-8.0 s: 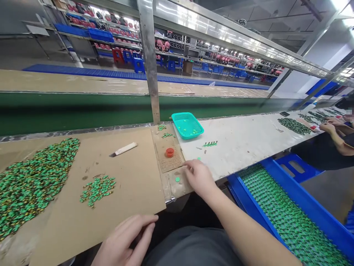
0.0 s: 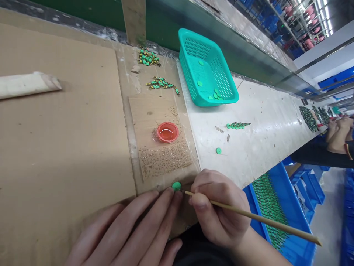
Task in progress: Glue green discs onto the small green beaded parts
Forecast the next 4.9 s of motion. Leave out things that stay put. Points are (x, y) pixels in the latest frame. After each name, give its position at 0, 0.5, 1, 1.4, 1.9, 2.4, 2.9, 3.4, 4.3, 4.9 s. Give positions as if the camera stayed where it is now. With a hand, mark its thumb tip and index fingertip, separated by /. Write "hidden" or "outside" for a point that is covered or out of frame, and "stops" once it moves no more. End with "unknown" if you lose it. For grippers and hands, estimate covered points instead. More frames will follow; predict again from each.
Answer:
thin wooden applicator stick: (252, 216) (247, 215) (259, 181) (276, 197) (243, 217) (232, 214) (236, 228) outside (235, 203) (216, 170)
small green beaded part: hidden hidden hidden hidden hidden hidden hidden hidden (171, 196) (171, 188)
right hand: (175, 200)/(173, 210) (172, 200)/(172, 211) (206, 180)/(201, 190) (214, 193)/(214, 205) (212, 220)/(199, 212) (200, 223)/(186, 213) (198, 236)/(183, 226) outside (208, 194)/(195, 180) (192, 184)/(187, 187)

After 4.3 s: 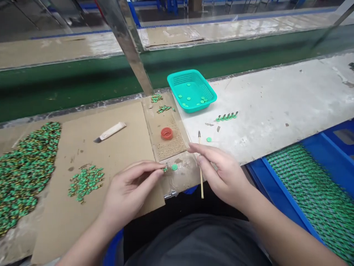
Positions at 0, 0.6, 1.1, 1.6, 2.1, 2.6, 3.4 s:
thin wooden applicator stick: (201, 166) (194, 149) (196, 152) (189, 154) (188, 157) (178, 170) (208, 150)
left hand: (142, 172)/(142, 172) (151, 170)/(153, 168) (151, 171)/(154, 170) (152, 169)/(155, 168) (154, 169)/(157, 167) (153, 170)/(157, 170) (147, 167)/(148, 168)
right hand: (180, 162)/(168, 154) (174, 159)/(173, 162) (175, 162)/(175, 167) (160, 165)/(162, 172) (156, 169)/(156, 170) (153, 172)/(153, 177) (172, 148)/(181, 157)

